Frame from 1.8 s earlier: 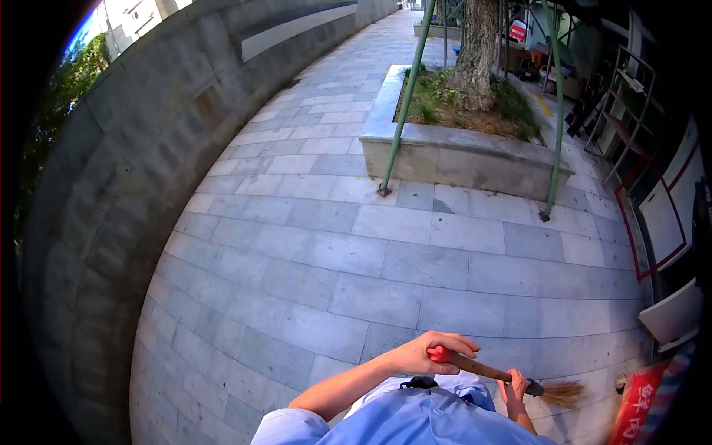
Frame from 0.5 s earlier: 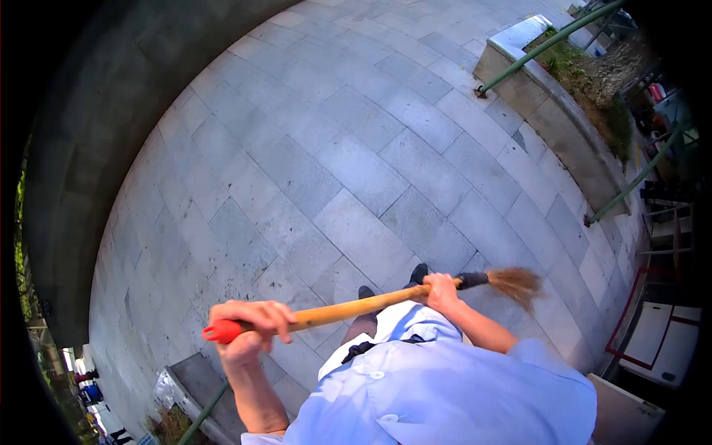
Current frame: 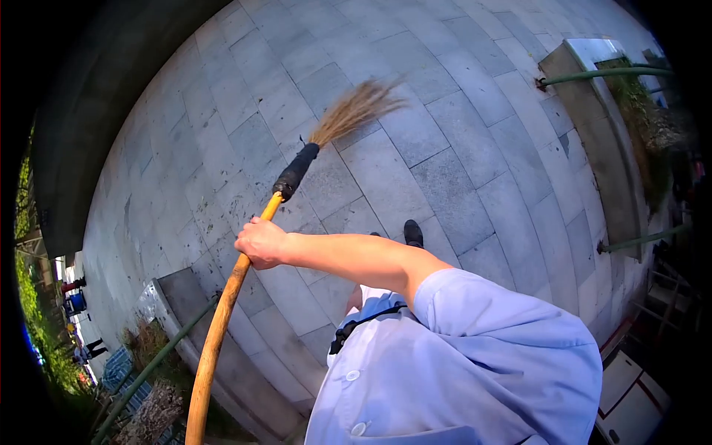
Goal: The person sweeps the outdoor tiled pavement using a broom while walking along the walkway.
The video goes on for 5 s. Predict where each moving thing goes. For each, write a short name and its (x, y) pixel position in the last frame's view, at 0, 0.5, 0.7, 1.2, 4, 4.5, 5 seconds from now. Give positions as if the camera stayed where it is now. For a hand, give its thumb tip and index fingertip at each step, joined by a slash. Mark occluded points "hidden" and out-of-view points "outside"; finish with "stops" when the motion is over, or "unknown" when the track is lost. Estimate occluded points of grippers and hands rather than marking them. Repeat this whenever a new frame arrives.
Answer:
straw broom with wooden handle: (463, 263) (488, 269) (499, 272) (527, 309) (573, 132) (581, 177) (583, 219)

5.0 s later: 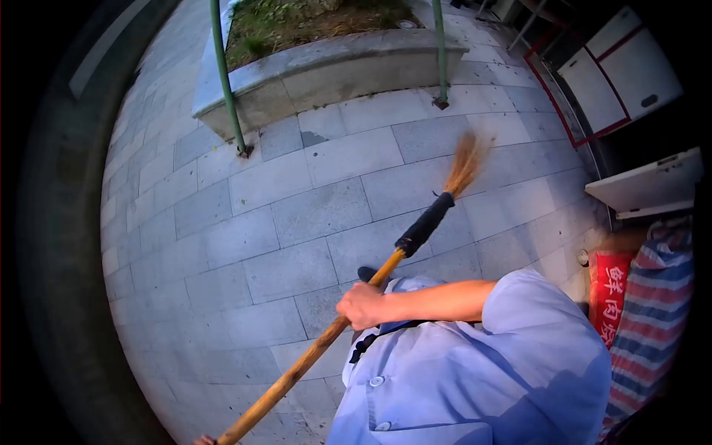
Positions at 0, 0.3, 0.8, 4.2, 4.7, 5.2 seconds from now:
straw broom with wooden handle: (356, 306) (468, 237) (530, 47) hidden hidden (550, 22)
left hand: (188, 430)/(180, 419) (385, 245)/(381, 229) (601, 19)/(579, 22) unknown
right hand: (367, 307)/(366, 302) (463, 239)/(471, 243) (487, 56)/(493, 63) unknown

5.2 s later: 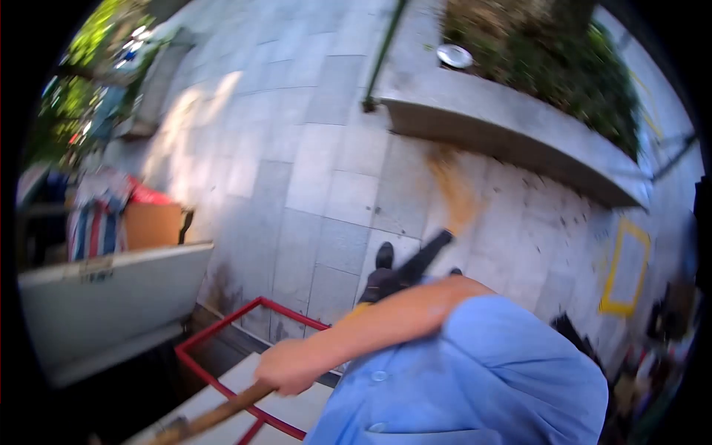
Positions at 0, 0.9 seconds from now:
straw broom with wooden handle: (339, 328) (474, 314)
right hand: (282, 386)/(279, 384) (490, 307)/(491, 302)

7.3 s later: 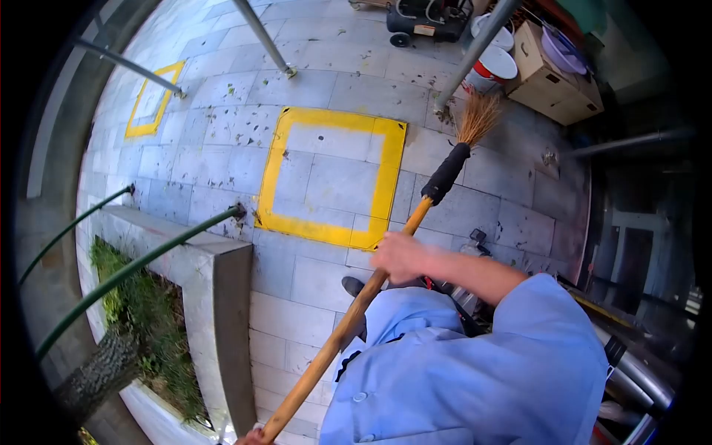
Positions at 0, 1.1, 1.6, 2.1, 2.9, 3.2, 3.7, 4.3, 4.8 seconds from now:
straw broom with wooden handle: (384, 273) hidden (311, 188) (262, 184) (276, 161) (233, 193) (255, 318) (192, 284) (128, 167)

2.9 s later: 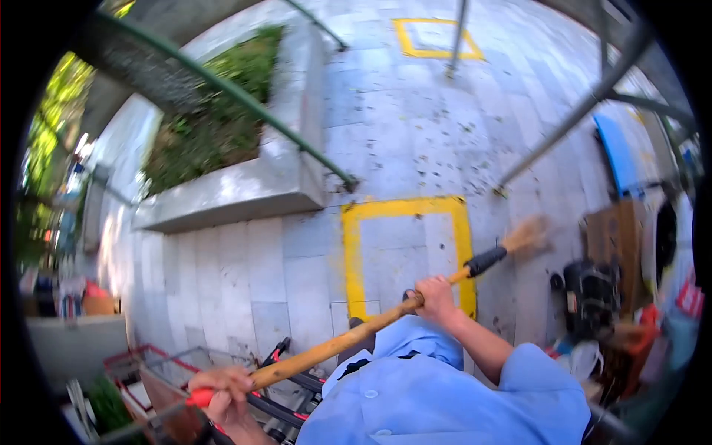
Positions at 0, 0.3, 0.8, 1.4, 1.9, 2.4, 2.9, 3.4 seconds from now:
straw broom with wooden handle: (389, 316) (348, 304) (258, 323) (259, 269) (345, 126) (411, 73) (436, 34) (438, 53)
left hand: (222, 396)/(221, 384) (192, 444)/(186, 434) (94, 391)/(91, 386) (108, 355)/(106, 353) (92, 246)/(95, 251) (303, 54)/(297, 56) outside outside
right hand: (409, 293)/(419, 296) (364, 285)/(376, 286) (277, 320)/(280, 316) (295, 256)/(302, 258) (351, 137)/(362, 140) (420, 97)/(429, 101) (452, 72)/(458, 77) (440, 33)/(447, 35)

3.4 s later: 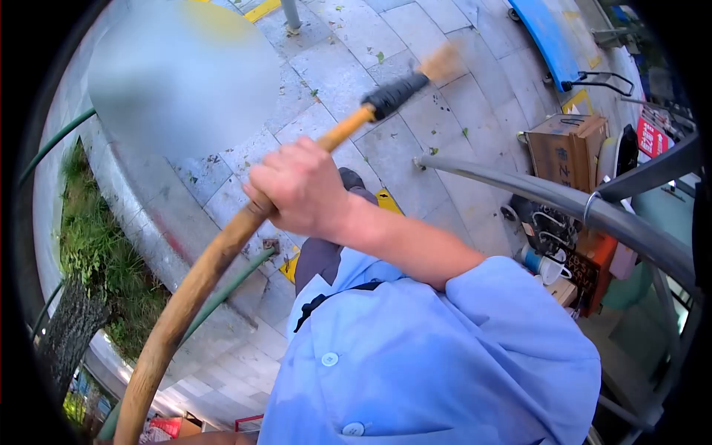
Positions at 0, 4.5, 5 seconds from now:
straw broom with wooden handle: (278, 189) (349, 327) (266, 307)
right hand: (261, 197)/(278, 200) (339, 257)/(334, 256) (291, 250)/(284, 249)

